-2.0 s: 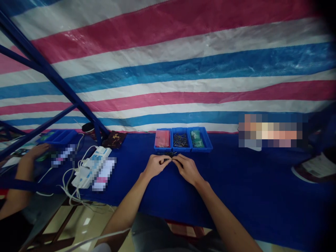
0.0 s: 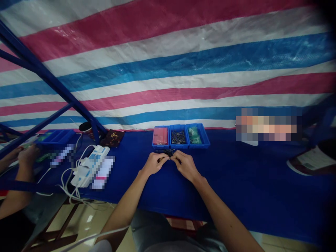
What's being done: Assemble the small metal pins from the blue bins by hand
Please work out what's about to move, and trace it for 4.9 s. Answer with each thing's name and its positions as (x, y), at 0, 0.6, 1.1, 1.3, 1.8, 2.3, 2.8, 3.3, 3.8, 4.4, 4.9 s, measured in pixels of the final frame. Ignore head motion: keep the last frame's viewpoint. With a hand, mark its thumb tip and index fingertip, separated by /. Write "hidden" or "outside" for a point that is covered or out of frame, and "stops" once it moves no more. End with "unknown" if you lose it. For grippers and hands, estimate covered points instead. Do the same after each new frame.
left hand: (169, 158)/(169, 160) (169, 158)/(170, 160) (169, 158)/(170, 159) (169, 158)/(171, 158) (163, 152)/(164, 153) (163, 155)/(163, 155) (164, 156)/(164, 155) (167, 157)/(168, 155) (169, 159)/(169, 153) (168, 157)/(167, 153) (168, 157)/(166, 158)
right hand: (173, 157)/(174, 162) (173, 158)/(172, 160) (172, 156)/(173, 161) (172, 155)/(176, 163) (182, 148)/(181, 151) (182, 148)/(180, 146) (177, 151)/(175, 150) (170, 158)/(167, 156) (170, 157)/(170, 161) (171, 158)/(168, 158) (170, 159)/(167, 157)

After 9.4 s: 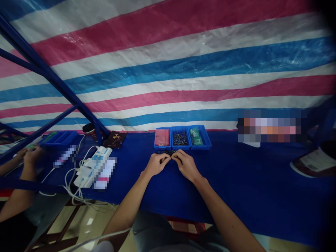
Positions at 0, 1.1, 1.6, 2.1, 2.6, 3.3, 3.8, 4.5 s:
left hand: (170, 158)/(171, 159) (169, 157)/(170, 159) (169, 158)/(170, 159) (169, 158)/(170, 159) (169, 157)/(169, 158) (162, 153)/(163, 155) (164, 157)/(164, 154) (163, 153)/(164, 154)
right hand: (174, 157)/(171, 158) (175, 158)/(172, 159) (174, 157)/(172, 159) (175, 156)/(174, 161) (175, 156)/(174, 159) (187, 148)/(183, 147) (185, 149)/(182, 146) (176, 155)/(172, 155)

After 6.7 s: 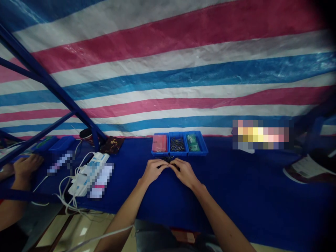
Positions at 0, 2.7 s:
right hand: (170, 165)/(168, 166) (259, 174)/(259, 172)

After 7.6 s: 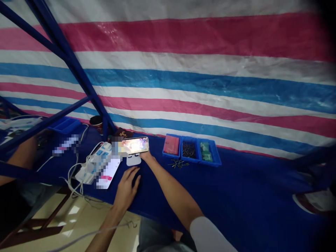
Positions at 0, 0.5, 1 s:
smartphone on white stand: (134, 147) (133, 138) (131, 135)
left hand: (138, 176)/(139, 169) (143, 157)/(140, 149) (143, 152)/(142, 144)

